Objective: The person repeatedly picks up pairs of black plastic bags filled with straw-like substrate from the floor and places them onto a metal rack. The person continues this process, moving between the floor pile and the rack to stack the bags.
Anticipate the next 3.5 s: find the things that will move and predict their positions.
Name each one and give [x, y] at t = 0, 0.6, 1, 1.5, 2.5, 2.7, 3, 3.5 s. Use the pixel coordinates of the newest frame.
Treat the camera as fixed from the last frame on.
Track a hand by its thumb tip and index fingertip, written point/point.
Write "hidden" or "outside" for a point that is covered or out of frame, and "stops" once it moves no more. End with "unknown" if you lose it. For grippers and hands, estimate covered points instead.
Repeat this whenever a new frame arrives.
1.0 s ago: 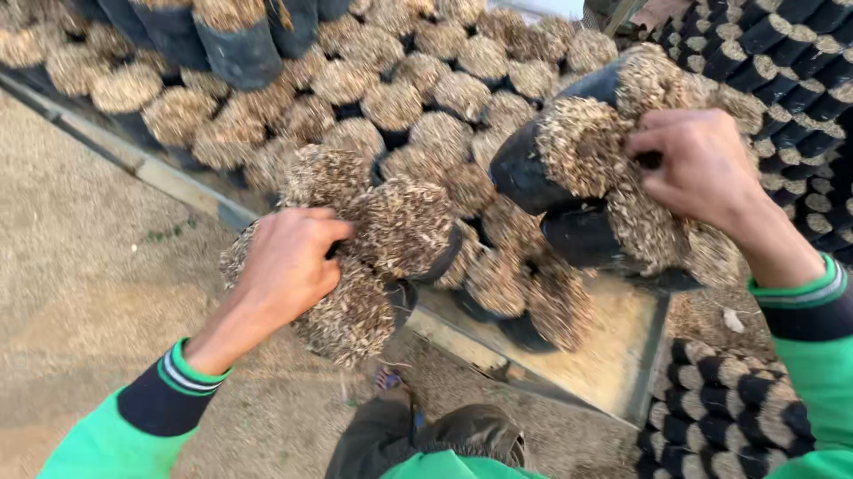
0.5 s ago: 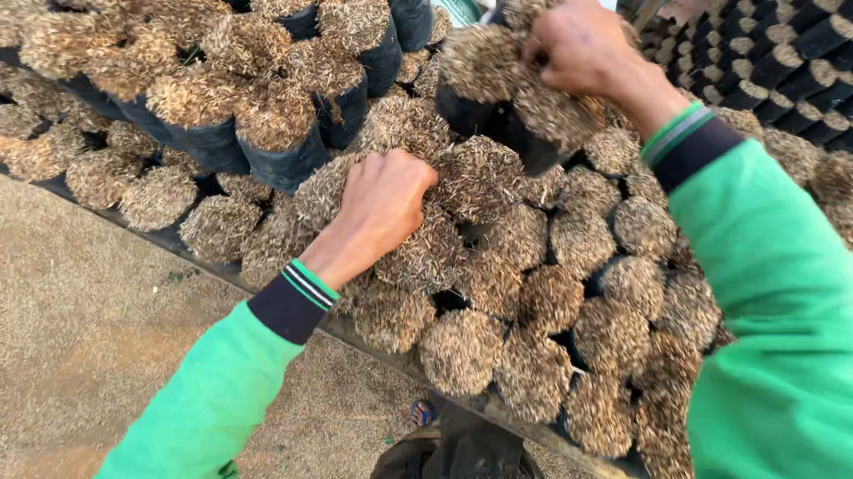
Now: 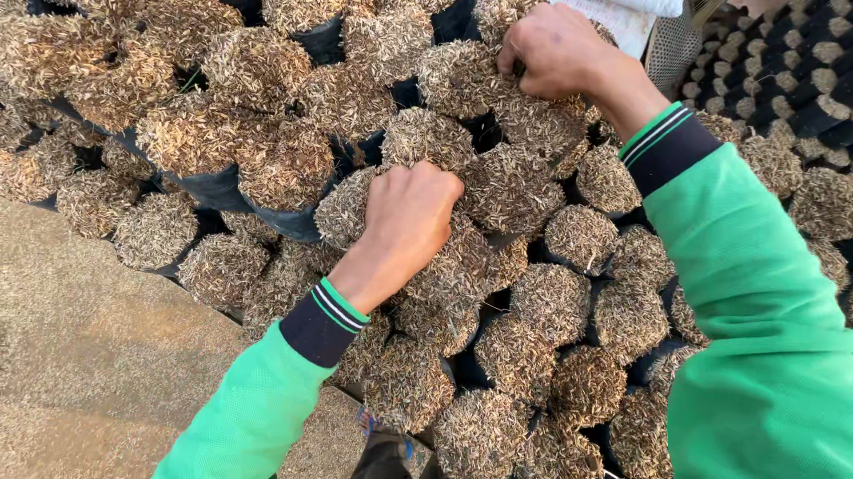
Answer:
bunch of black substrate-filled bags: [433, 200] [432, 197] [437, 198] [465, 275] hidden hidden hidden hidden
bunch of black substrate-filled bags: [513, 80] [506, 87] [523, 107] [577, 170] hidden hidden hidden hidden
left hand: [434, 205]/[444, 198] [430, 198]/[439, 198] [434, 194]/[453, 180] [526, 273]/[565, 260] outside outside outside outside
right hand: [538, 70]/[505, 62] [516, 81]/[499, 68] unknown

